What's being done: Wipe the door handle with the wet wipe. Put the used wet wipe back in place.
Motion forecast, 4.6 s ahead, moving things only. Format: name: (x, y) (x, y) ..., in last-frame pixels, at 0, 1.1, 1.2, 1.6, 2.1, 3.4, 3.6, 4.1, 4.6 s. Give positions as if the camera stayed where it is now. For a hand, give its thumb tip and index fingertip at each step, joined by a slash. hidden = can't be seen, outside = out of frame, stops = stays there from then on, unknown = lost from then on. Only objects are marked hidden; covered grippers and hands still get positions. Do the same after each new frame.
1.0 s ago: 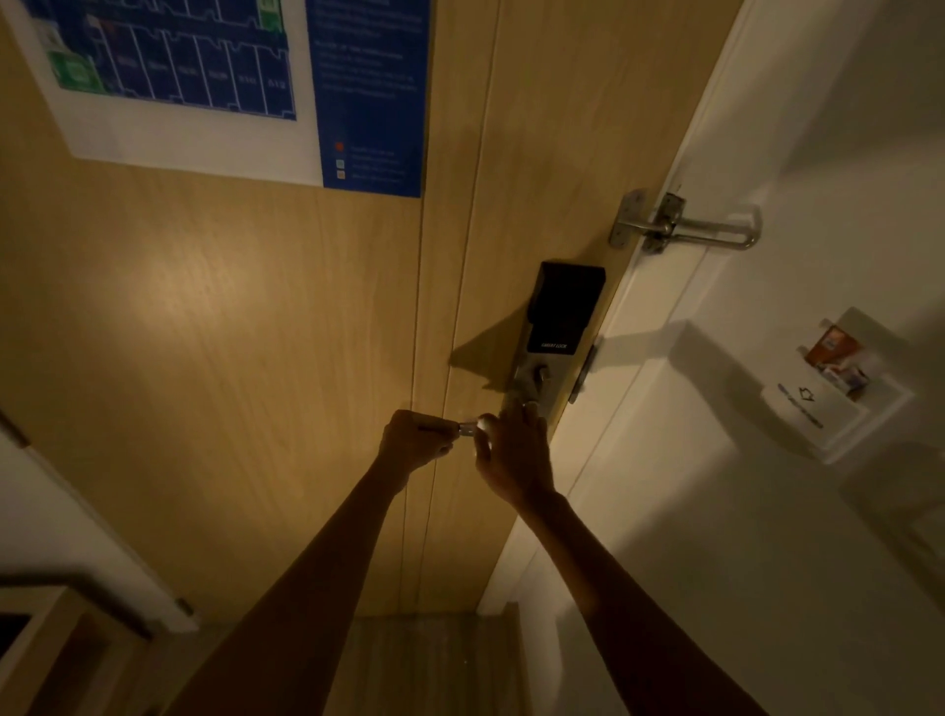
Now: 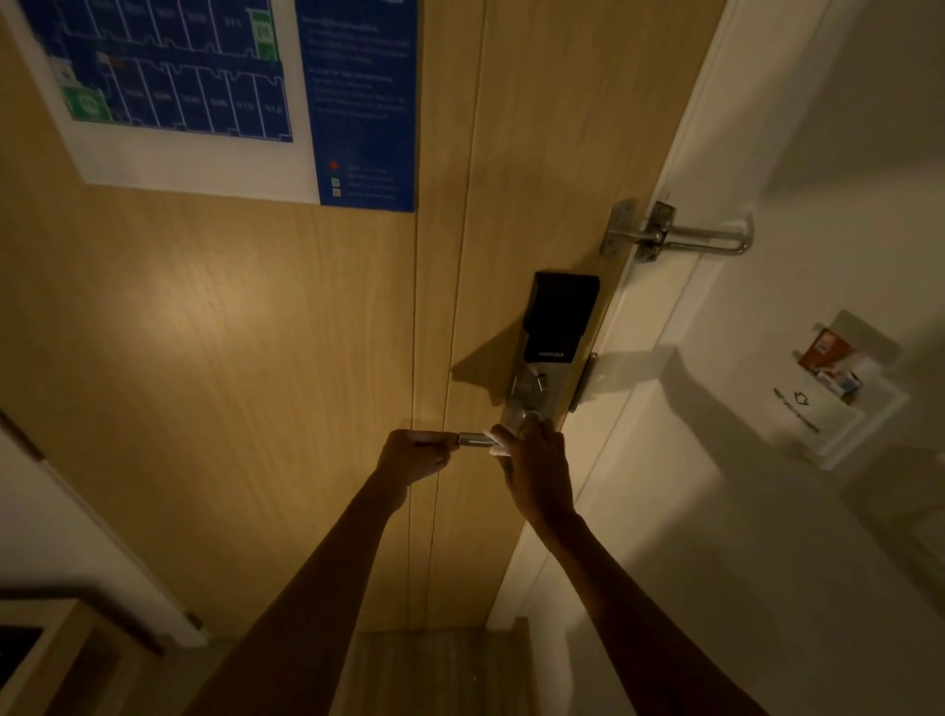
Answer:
white wet wipe: (498, 443) (495, 442) (504, 442) (486, 440) (532, 474) (507, 436) (487, 444) (493, 472) (387, 486)
left hand: (451, 451)/(459, 440) (452, 448)/(458, 441) (452, 448)/(457, 441) (451, 448)/(460, 440) (452, 445)/(456, 441) (451, 443)/(462, 441) (451, 445)/(459, 441) (453, 458)/(461, 454) (375, 487)/(362, 464)
right hand: (496, 456)/(494, 428) (501, 460)/(496, 428) (513, 456)/(509, 424) (484, 453)/(481, 432) (542, 456)/(534, 458) (507, 454)/(519, 426) (493, 466)/(502, 427) (498, 485)/(502, 451) (394, 467)/(394, 466)

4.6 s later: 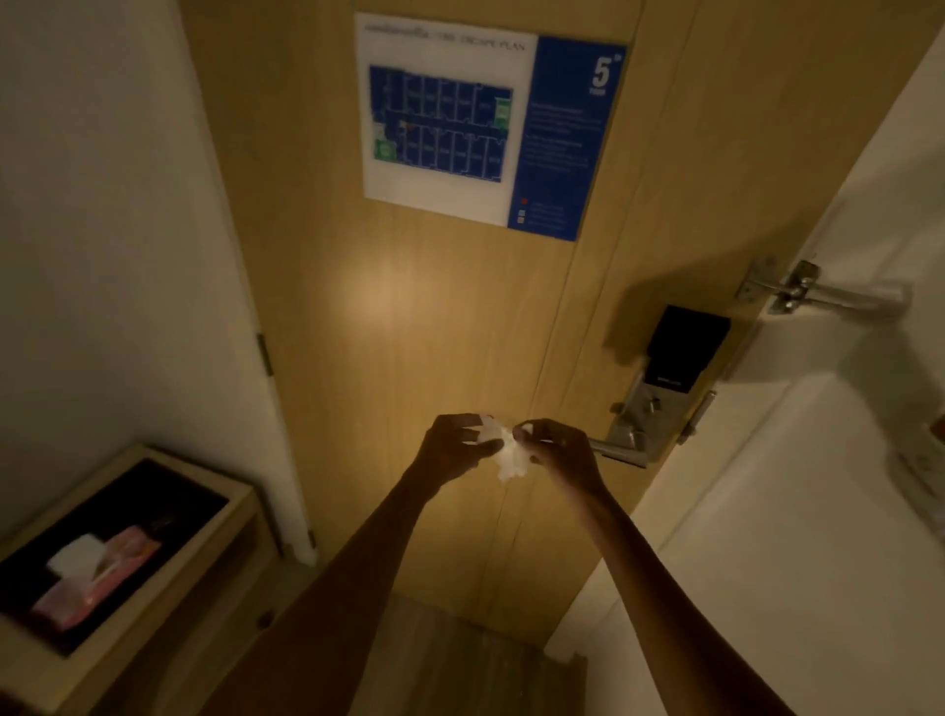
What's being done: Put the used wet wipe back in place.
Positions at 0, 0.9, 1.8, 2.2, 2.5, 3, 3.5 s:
white wet wipe: (506, 447) (173, 457) (75, 404) (79, 384) (73, 372) (75, 384) (124, 452)
left hand: (498, 443)/(490, 426) (150, 435)/(154, 439) (76, 396)/(70, 392) (61, 375)/(66, 379) (40, 373)/(44, 381) (43, 377)/(43, 387) (86, 450)/(88, 453)
right hand: (515, 433)/(514, 434) (190, 446)/(197, 449) (107, 394)/(100, 391) (85, 375)/(90, 379) (103, 356)/(105, 366) (83, 374)/(101, 376) (136, 438)/(146, 439)

